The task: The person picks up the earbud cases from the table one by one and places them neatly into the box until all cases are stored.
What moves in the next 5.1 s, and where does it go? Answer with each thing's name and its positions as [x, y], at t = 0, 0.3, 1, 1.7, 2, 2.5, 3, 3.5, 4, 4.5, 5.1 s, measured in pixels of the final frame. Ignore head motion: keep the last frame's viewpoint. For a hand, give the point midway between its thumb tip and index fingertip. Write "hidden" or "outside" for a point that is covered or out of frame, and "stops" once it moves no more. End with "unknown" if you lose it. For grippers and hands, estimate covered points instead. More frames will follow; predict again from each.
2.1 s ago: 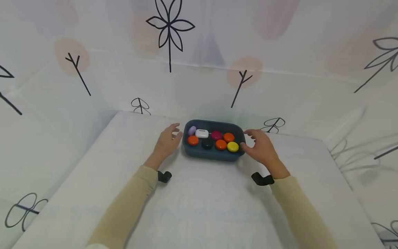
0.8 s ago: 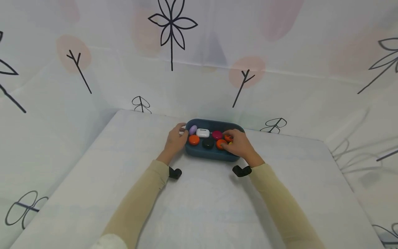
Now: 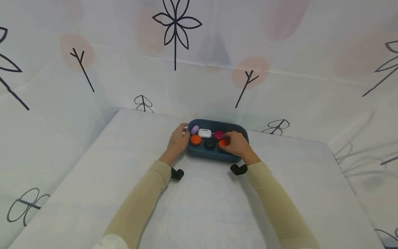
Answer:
round orange earbud case: [224, 145] [223, 145] [223, 144] [223, 143] [223, 142] [222, 141] [220, 142] [216, 145] [209, 152] [203, 159] [199, 165]

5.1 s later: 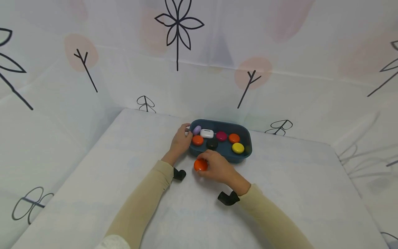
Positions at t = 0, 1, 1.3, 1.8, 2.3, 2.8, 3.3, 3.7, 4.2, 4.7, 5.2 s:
right hand: [203, 167] [201, 171] [200, 173] [198, 172] [203, 165] [212, 156] [218, 150] [225, 147] [232, 145] [236, 144] [239, 146]

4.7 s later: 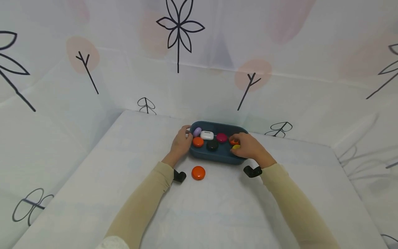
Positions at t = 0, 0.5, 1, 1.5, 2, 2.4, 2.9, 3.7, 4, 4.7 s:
round yellow earbud case: [238, 149] [237, 149] [237, 150] [237, 150] [236, 149] [235, 149] [235, 147] [231, 146] [229, 148] [223, 155]
right hand: [236, 146] [239, 147] [240, 148] [241, 150] [241, 151] [239, 149] [238, 148] [233, 147] [231, 149] [225, 157]

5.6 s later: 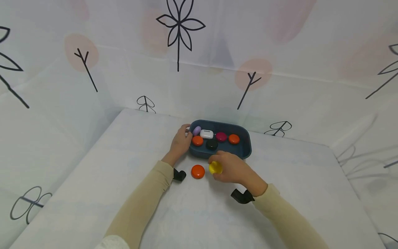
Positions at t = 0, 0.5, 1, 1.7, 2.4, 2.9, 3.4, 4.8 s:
right hand: [216, 171] [215, 174] [214, 175] [213, 175] [212, 169] [215, 158] [220, 149] [217, 143]

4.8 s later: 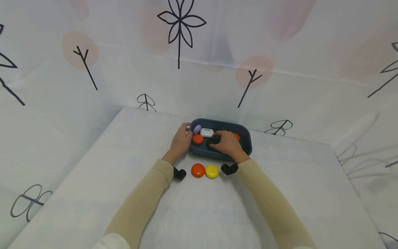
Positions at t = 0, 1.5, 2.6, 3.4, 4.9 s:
round black earbud case: [213, 142] [214, 140] [218, 143] [224, 154] [226, 171]
right hand: [217, 142] [217, 141] [222, 145] [228, 156] [231, 174]

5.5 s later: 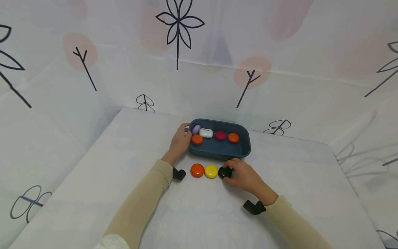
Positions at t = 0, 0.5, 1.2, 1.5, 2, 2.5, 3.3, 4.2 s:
right hand: [230, 175] [232, 169] [237, 151] [237, 142] [237, 139] stops

